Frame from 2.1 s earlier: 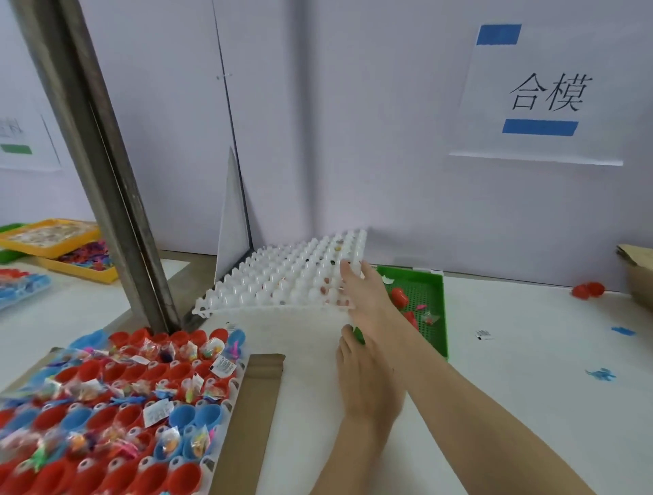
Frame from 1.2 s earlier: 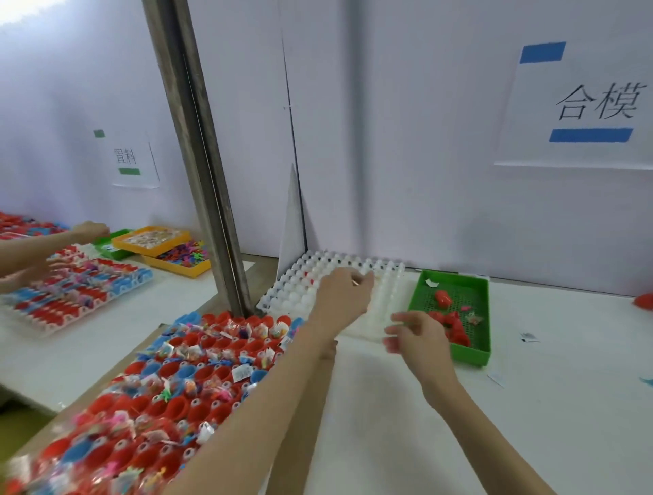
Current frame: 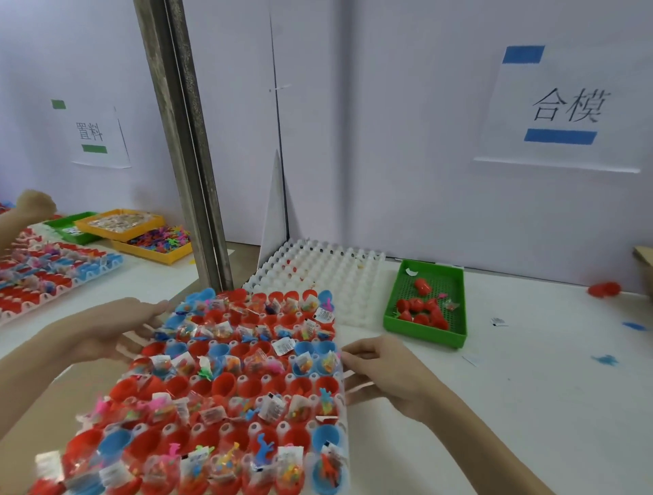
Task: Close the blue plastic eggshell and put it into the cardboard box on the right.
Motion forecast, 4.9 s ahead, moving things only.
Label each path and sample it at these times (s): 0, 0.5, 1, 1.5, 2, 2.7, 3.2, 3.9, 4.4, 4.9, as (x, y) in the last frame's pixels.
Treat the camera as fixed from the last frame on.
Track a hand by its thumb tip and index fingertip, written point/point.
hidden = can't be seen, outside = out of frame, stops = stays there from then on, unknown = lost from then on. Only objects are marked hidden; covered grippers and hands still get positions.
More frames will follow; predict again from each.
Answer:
tray of red and blue eggshells: (230, 378) (470, 380) (623, 394) (613, 387) stops
blue plastic eggshell: (204, 300) (204, 300) (204, 300) (204, 300) (204, 300) (204, 300) (513, 293) (488, 326) (475, 327) (494, 312)
left hand: (172, 308)/(163, 334) (366, 296)/(363, 324) (508, 305)/(502, 326) (489, 307)/(489, 319) (476, 293)/(477, 287) (489, 284)/(494, 279) (498, 281)/(505, 282) (479, 315)/(490, 314) (470, 311)/(486, 315) (503, 312)/(506, 290)
right hand: (340, 355)/(335, 359) (585, 375)/(569, 374) outside outside outside outside outside outside/(650, 286) (488, 328)/(482, 301) (528, 322)/(513, 292)

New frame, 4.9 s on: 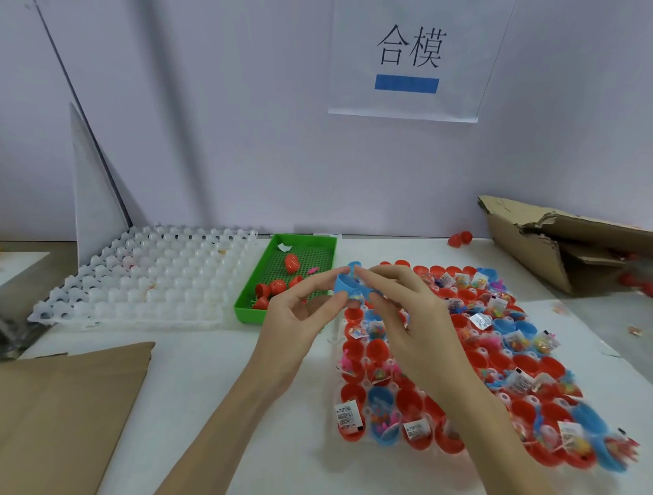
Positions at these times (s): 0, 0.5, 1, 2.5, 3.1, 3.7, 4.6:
blue plastic eggshell: (351, 286) (355, 292) (362, 294) (367, 291) (374, 305) (368, 300) (375, 305)
left hand: (346, 291)/(350, 264) (346, 302)/(355, 270) (350, 305)/(357, 275) (354, 296)/(351, 279) (365, 304)/(358, 300) (369, 307)/(356, 291) (379, 311)/(363, 289)
right hand: (375, 296)/(357, 265) (356, 309)/(365, 265) (360, 309)/(364, 280) (356, 305)/(353, 261) (358, 315)/(354, 285) (351, 316)/(358, 268) (359, 316)/(359, 278)

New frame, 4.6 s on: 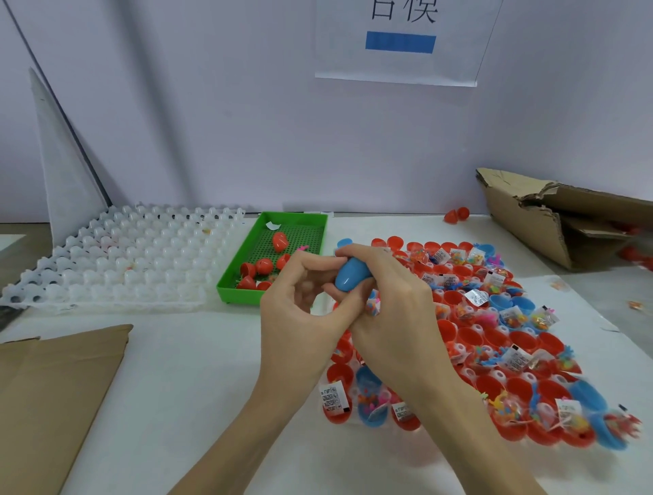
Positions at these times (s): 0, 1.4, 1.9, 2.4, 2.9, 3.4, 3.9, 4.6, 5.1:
blue plastic eggshell: (353, 274) (345, 269) (345, 270) (346, 270) (347, 273) (334, 267) (332, 267) (326, 271) (327, 272)
left hand: (366, 286)/(349, 262) (355, 284)/(346, 253) (354, 281)/(346, 256) (352, 282)/(344, 255) (345, 285)/(343, 265) (352, 282)/(342, 234) (338, 275)/(334, 232) (329, 273)/(337, 255) (333, 272)/(329, 256)
right hand: (345, 293)/(345, 252) (361, 263)/(355, 254) (364, 259)/(354, 255) (366, 257)/(355, 256) (357, 266)/(340, 260) (341, 281)/(310, 265) (342, 273)/(313, 262) (337, 277)/(311, 267) (338, 271)/(311, 273)

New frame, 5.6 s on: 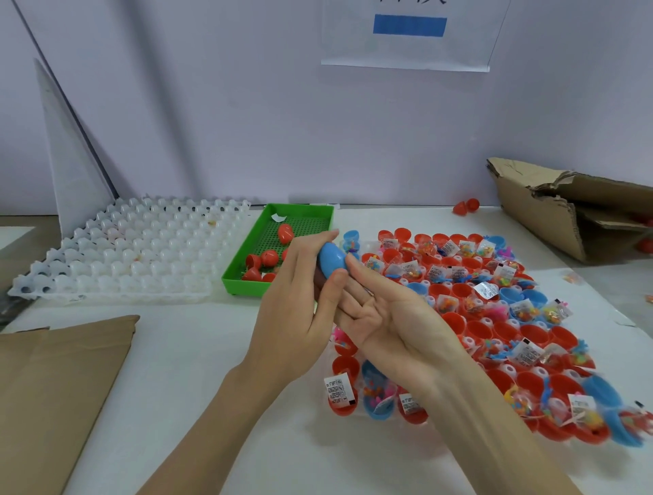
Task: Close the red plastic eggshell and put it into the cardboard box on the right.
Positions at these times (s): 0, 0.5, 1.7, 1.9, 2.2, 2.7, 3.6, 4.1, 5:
blue plastic eggshell: (333, 260) (384, 234) hidden hidden hidden hidden hidden hidden hidden
red plastic eggshell: (388, 240) (388, 240) (388, 240) (385, 235) (381, 219) (321, 246) (358, 261) (335, 256) (323, 264)
left hand: (336, 262)/(336, 235) (338, 269)/(329, 213) (282, 239)/(298, 238) (287, 240)/(303, 243) (307, 251)/(312, 255) (330, 259)/(327, 240) (355, 284)/(359, 246) (340, 264)/(335, 262) (337, 262)/(333, 255)
right hand: (343, 258)/(319, 253) (391, 231)/(381, 226) (398, 226)/(375, 219) (393, 226)/(386, 227) (400, 203)/(393, 205) (356, 235)/(348, 236) (359, 259)/(374, 241) (365, 254)/(354, 236) (336, 276)/(333, 249)

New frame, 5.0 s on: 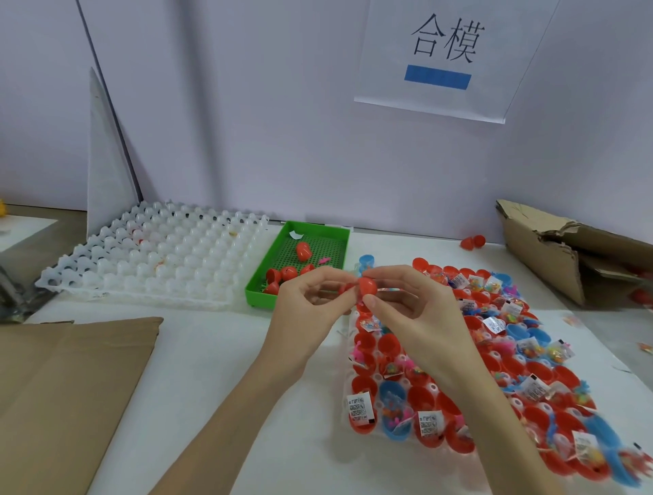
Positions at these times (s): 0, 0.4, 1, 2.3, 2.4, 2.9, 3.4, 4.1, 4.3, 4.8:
red plastic eggshell: (363, 289) (364, 288) (364, 283) (366, 280) (362, 280) (358, 281) (369, 279) (364, 274) (362, 272) (372, 273)
left hand: (364, 287)/(362, 280) (361, 288)/(361, 284) (359, 289)/(366, 276) (364, 289)/(367, 265) (358, 288)/(363, 267) (359, 285)/(358, 271) (353, 286)/(365, 260) (354, 280)/(362, 262) (356, 280)/(357, 261) (361, 291)/(366, 262)
right hand: (363, 299)/(363, 274) (366, 295)/(369, 273) (375, 287)/(373, 270) (372, 285)/(374, 271) (368, 287)/(370, 274) (364, 289)/(366, 274) (370, 285)/(376, 272) (364, 286)/(374, 270) (363, 286)/(372, 266) (377, 278)/(383, 266)

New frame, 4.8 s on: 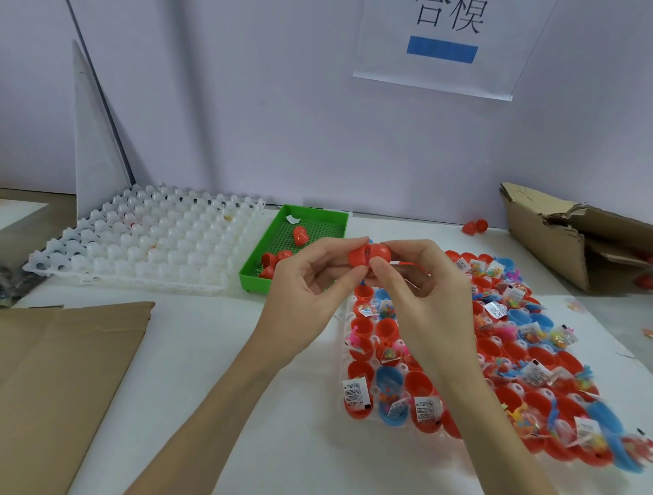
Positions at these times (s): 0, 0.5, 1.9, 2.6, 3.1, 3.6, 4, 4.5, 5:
red plastic eggshell: (369, 255) (365, 257) (371, 275) (372, 268) (369, 259) (375, 271) (358, 255) (362, 252) (350, 248)
left hand: (359, 274)/(364, 243) (359, 275)/(360, 243) (352, 286)/(364, 260) (366, 276)/(355, 251) (355, 272)/(355, 247) (354, 283)/(359, 263) (350, 269)/(354, 241) (351, 258)/(356, 229) (353, 254)/(360, 218)
right hand: (374, 260)/(381, 247) (372, 266)/(377, 252) (355, 278)/(354, 272) (359, 268)/(355, 255) (351, 266)/(356, 241) (361, 278)/(356, 272) (364, 266)/(360, 238) (376, 257)/(375, 236) (359, 266)/(353, 251)

